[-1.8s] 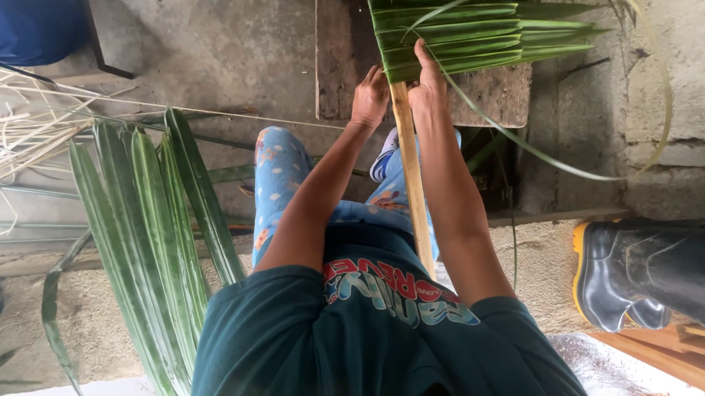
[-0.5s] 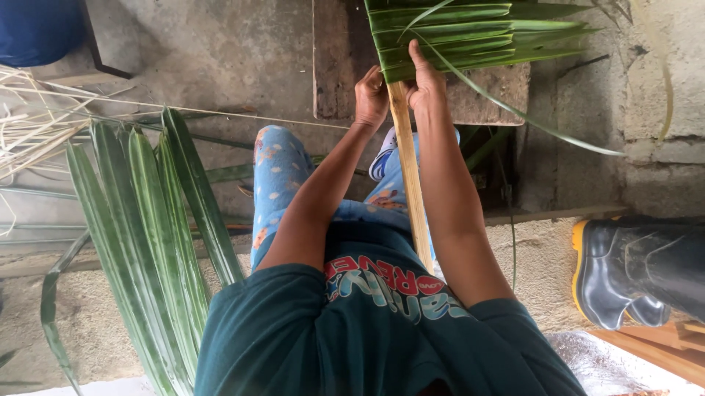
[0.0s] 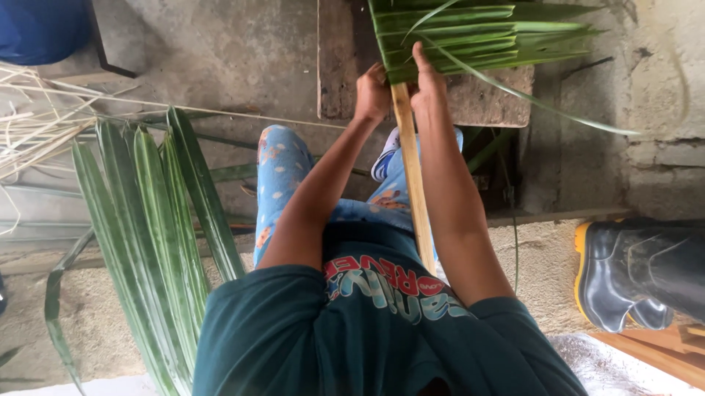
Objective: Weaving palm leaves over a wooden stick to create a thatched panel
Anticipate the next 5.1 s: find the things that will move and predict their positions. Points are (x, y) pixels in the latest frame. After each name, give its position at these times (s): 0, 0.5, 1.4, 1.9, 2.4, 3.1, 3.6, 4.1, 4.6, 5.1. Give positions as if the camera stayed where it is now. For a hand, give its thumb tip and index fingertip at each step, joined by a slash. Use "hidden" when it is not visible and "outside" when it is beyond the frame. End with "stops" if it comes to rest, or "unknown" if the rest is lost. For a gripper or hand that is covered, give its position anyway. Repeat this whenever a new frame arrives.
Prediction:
palm thatch panel on wooden stick: (446, 40) (443, 20) outside outside (447, 6) (447, 18) (451, 24) (448, 18) (444, 31) (446, 34)
thin stitching strip: (512, 92) (500, 103) (468, 16) outside outside outside (433, 5) (447, 3) (463, 20) (495, 58)
left hand: (401, 77)/(393, 82) (404, 74)/(402, 69) unknown
right hand: (415, 40)/(417, 50) (417, 43)/(413, 58) (409, 32)/(419, 62) (408, 42)/(421, 67) (415, 40)/(420, 56) (409, 45)/(414, 56) (412, 44)/(414, 53) (446, 87)/(417, 69) (424, 51)/(402, 50) (425, 63)/(418, 48)

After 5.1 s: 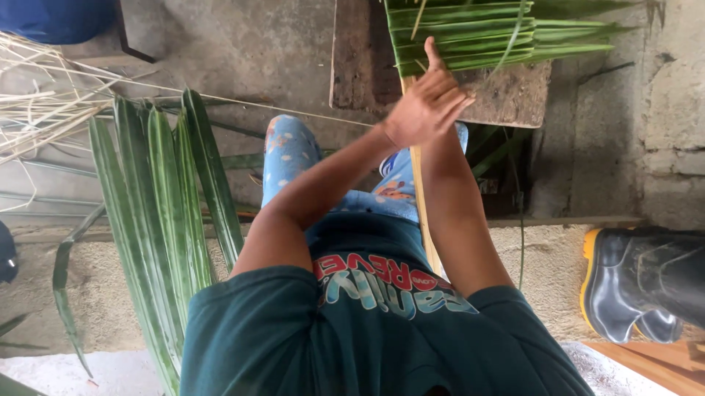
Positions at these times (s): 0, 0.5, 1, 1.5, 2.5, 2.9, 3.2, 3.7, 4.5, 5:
palm thatch panel on wooden stick: (463, 35) (457, 31) (460, 31) (457, 27) (451, 29) (450, 32) (447, 38) stops
thin stitching strip: (509, 49) (565, 98) (442, 22) (470, 96) (481, 116) (474, 137) (526, 154) stops
long green palm leaf: (123, 236) (123, 236) (123, 236) (123, 236) (123, 236) (123, 236) (123, 236) (123, 236) (141, 267) (125, 257)
left hand: (472, 101)/(472, 95) (495, 123)/(486, 99) (441, 83)/(455, 70) (452, 86)/(460, 70) (456, 154)/(461, 162) (462, 158)/(470, 162) (464, 172)/(461, 129) (358, 160)/(354, 156) (141, 227)/(125, 237) (116, 238)/(86, 230)
right hand: (440, 61)/(435, 47) (471, 56)/(455, 33) (543, 77)/(510, 59) (443, 29)/(403, 30) (421, 34)/(394, 58) (425, 35)/(387, 57) (458, 49)/(447, 75) (442, 96)/(428, 94) (452, 131)/(449, 129) (450, 155)/(444, 149)

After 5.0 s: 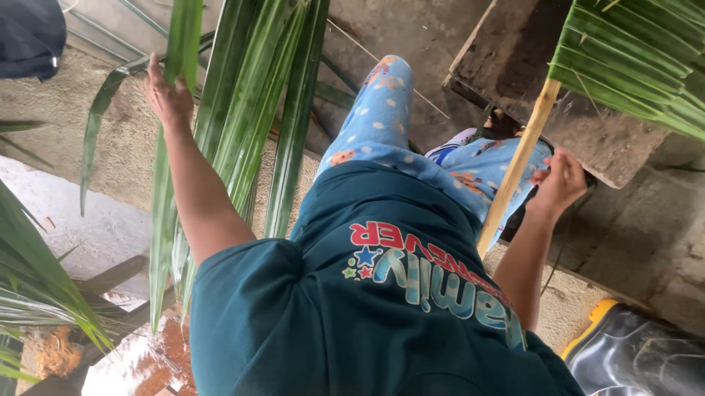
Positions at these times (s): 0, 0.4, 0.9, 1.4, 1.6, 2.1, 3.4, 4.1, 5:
long green palm leaf: (176, 99) (148, 109) (400, 129) (393, 155) (393, 157) (382, 157) (390, 161) (393, 159) (399, 124)
long green palm leaf: (267, 105) (267, 105) (267, 105) (264, 120) (265, 116) (260, 115) (261, 93) outside (354, 81)
left hand: (174, 76)/(151, 51) (166, 23)/outside (364, 126)/(365, 111) (275, 126)/(255, 122) (275, 127)/(259, 124) (266, 121)/(257, 123) (258, 87)/(259, 62) outside (441, 98)/(457, 93)
right hand: (556, 157)/(554, 148) (517, 140)/(512, 134) (424, 84)/(420, 103) (433, 104)/(420, 111) (433, 108)/(420, 104) (437, 115)/(427, 103) (438, 122)/(430, 105) (451, 121)/(442, 107) (476, 101)/(460, 97)

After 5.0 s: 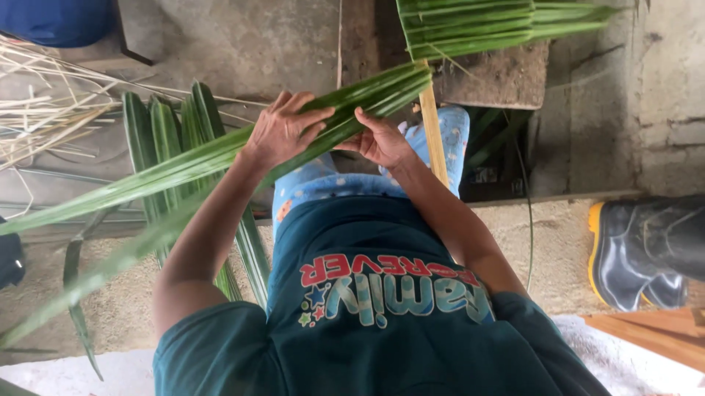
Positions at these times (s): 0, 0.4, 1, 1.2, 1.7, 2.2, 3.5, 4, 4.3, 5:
long green palm leaf: (270, 171) (285, 165) (337, 102) (334, 113) (334, 101) (345, 100) (336, 108) (366, 112) (457, 64) (474, 68)
long green palm leaf: (242, 148) (275, 142) (341, 79) (337, 93) (336, 80) (342, 82) (334, 90) (365, 102) (462, 53) (474, 53)
left hand: (323, 122)/(332, 112) (361, 121)/(372, 112) (426, 112)/(430, 56) (421, 112)/(420, 66) (422, 98)/(426, 54) (419, 99)/(421, 57) (386, 78)/(384, 61) (434, 52)/(425, 78) (430, 55)/(423, 71) (430, 51)/(429, 55)
right hand: (356, 107)/(344, 110) (393, 96)/(376, 106) (487, 69)/(479, 78) (489, 68)/(485, 76) (486, 53)/(481, 63) (444, 57)/(436, 71) (443, 55)/(445, 65) (442, 57)/(440, 72) (440, 56)/(439, 63) (531, 40)/(515, 38)

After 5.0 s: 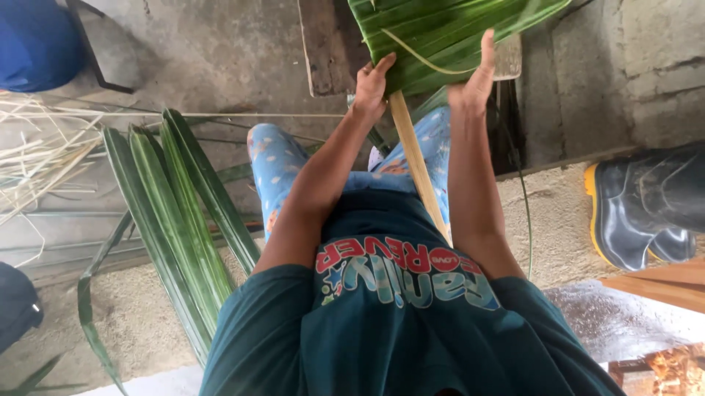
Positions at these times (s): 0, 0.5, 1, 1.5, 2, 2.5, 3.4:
long green palm leaf: (441, 68) (441, 67) (440, 86) (436, 93) (434, 95) (429, 90) (438, 64)
long green palm leaf: (438, 53) (438, 54) (436, 73) (434, 81) (430, 82) (427, 77) (435, 51)
left hand: (394, 56)/(393, 59) (396, 59)/(397, 61) (379, 61)/(386, 68) (377, 57)/(381, 74) (363, 61)/(365, 72) (354, 68)/(380, 69) (372, 91)/(403, 96)
right hand: (492, 35)/(479, 31) (472, 33)/(468, 57) (454, 67)/(465, 79) (454, 77)/(463, 99) (449, 78)/(457, 98) (448, 72)/(455, 94) (461, 36)/(469, 67)

